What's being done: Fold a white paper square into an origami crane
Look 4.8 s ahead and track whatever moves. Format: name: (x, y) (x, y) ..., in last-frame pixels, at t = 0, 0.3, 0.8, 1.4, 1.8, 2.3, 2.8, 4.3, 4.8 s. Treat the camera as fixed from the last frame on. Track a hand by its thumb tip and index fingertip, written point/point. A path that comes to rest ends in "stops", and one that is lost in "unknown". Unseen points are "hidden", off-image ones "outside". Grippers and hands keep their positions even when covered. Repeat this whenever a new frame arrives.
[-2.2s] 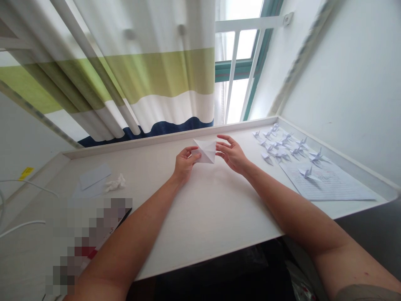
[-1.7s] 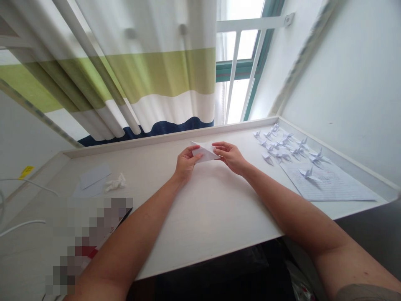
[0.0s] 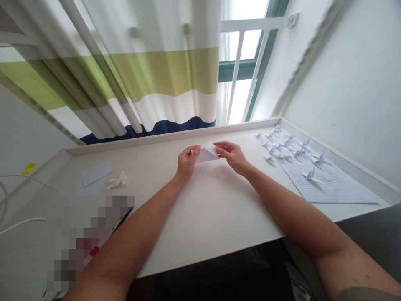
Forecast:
white origami paper: (207, 154) (206, 152) (207, 150) (210, 150) (211, 148) (213, 149) (210, 152) (208, 148) (215, 152)
left hand: (202, 147)/(201, 148) (198, 145)/(199, 145) (204, 148)/(199, 148) (208, 150)/(202, 147) (209, 151)/(204, 146) (211, 152)/(207, 150) (209, 152)/(206, 150) (210, 153)/(204, 149) (215, 158)/(210, 155)
right hand: (214, 149)/(213, 146) (216, 148)/(213, 143) (216, 151)/(214, 142) (216, 150)/(216, 141) (216, 151)/(218, 135) (214, 152)/(217, 136) (211, 151)/(211, 152) (211, 155)/(219, 147) (216, 150)/(217, 146)

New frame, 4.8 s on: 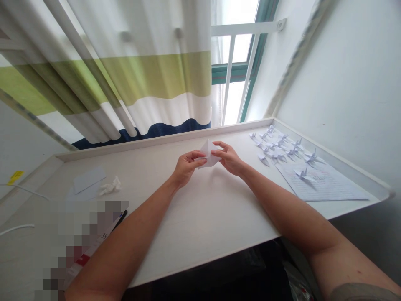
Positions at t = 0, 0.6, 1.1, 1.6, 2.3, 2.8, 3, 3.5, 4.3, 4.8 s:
white origami paper: (209, 154) (208, 155) (203, 151) (200, 150) (201, 155) (203, 155) (203, 156) (204, 160) (207, 157) (209, 156)
left hand: (209, 160)/(204, 157) (206, 160)/(204, 159) (205, 157)/(204, 157) (204, 154)/(202, 154) (205, 156)/(203, 149) (205, 157)/(202, 149) (206, 158)/(203, 149) (205, 156)/(204, 156) (200, 151)/(198, 157) (208, 160)/(198, 157)
right hand: (210, 152)/(211, 148) (210, 153)/(212, 149) (208, 152)/(213, 150) (201, 159)/(204, 153) (203, 156)/(206, 156) (204, 158)/(208, 155) (203, 158)/(207, 152) (203, 157)/(205, 157) (208, 150)/(209, 154) (209, 147)/(211, 151)

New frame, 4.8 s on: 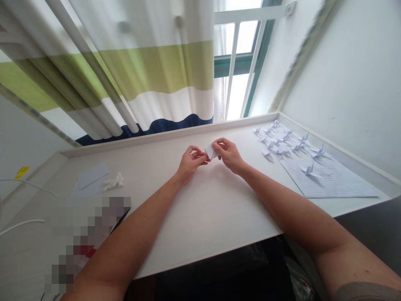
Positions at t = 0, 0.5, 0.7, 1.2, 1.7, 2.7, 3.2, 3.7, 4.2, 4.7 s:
white origami paper: (211, 152) (209, 150) (210, 149) (205, 151) (206, 152) (209, 152) (206, 155) (202, 163) (204, 170) (198, 167)
left hand: (211, 155)/(200, 153) (209, 152)/(204, 153) (208, 153)/(206, 153) (202, 151)/(201, 151) (204, 153)/(201, 152) (207, 153)/(202, 155) (206, 153)/(204, 159) (200, 164)/(198, 170) (206, 174)/(199, 174) (198, 164)/(193, 165)
right hand: (212, 142)/(213, 147) (213, 142)/(216, 145) (210, 143)/(217, 146) (208, 146)/(211, 150) (205, 151)/(207, 151) (207, 153)/(208, 153) (203, 156)/(208, 160) (202, 158)/(204, 167) (205, 161)/(208, 174) (198, 172)/(202, 175)

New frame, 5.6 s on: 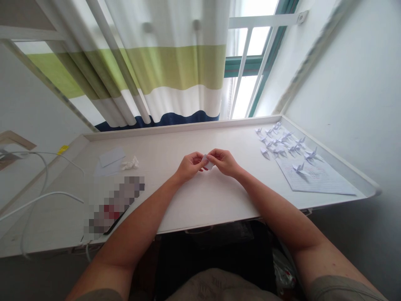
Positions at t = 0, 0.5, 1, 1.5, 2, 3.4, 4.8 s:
left hand: (210, 160)/(206, 161) (212, 164)/(210, 165) (214, 166)/(211, 166) (211, 159)/(211, 160) (211, 159)/(210, 168) (210, 161)/(207, 158) (208, 159)/(205, 159)

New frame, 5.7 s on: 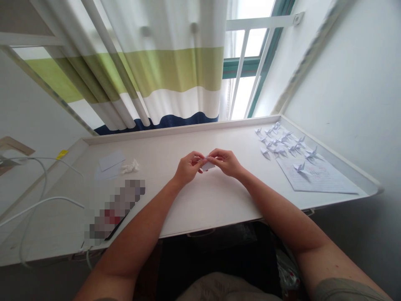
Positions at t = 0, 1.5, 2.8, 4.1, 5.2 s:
left hand: (209, 160)/(203, 160) (210, 158)/(210, 165) (209, 159)/(207, 160) (205, 153)/(204, 156) (207, 156)/(203, 157)

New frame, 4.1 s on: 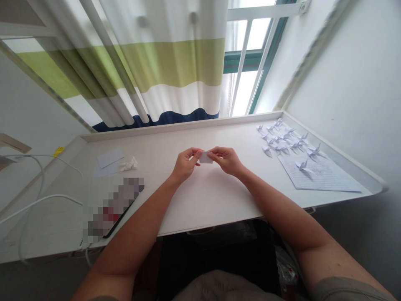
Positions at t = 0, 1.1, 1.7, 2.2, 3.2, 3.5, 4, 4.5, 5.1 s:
left hand: (204, 150)/(203, 153) (207, 153)/(203, 155) (208, 156)/(210, 152) (209, 159)/(212, 152) (206, 153)/(205, 154) (203, 151)/(201, 151) (206, 153)/(201, 157) (203, 151)/(203, 155) (199, 152)/(199, 153)
right hand: (207, 154)/(205, 156) (208, 153)/(210, 156) (212, 148)/(211, 153) (212, 149)/(209, 156) (210, 148)/(208, 152) (201, 162)/(201, 152) (203, 160)/(200, 156) (203, 165)/(200, 154) (208, 160)/(198, 156)

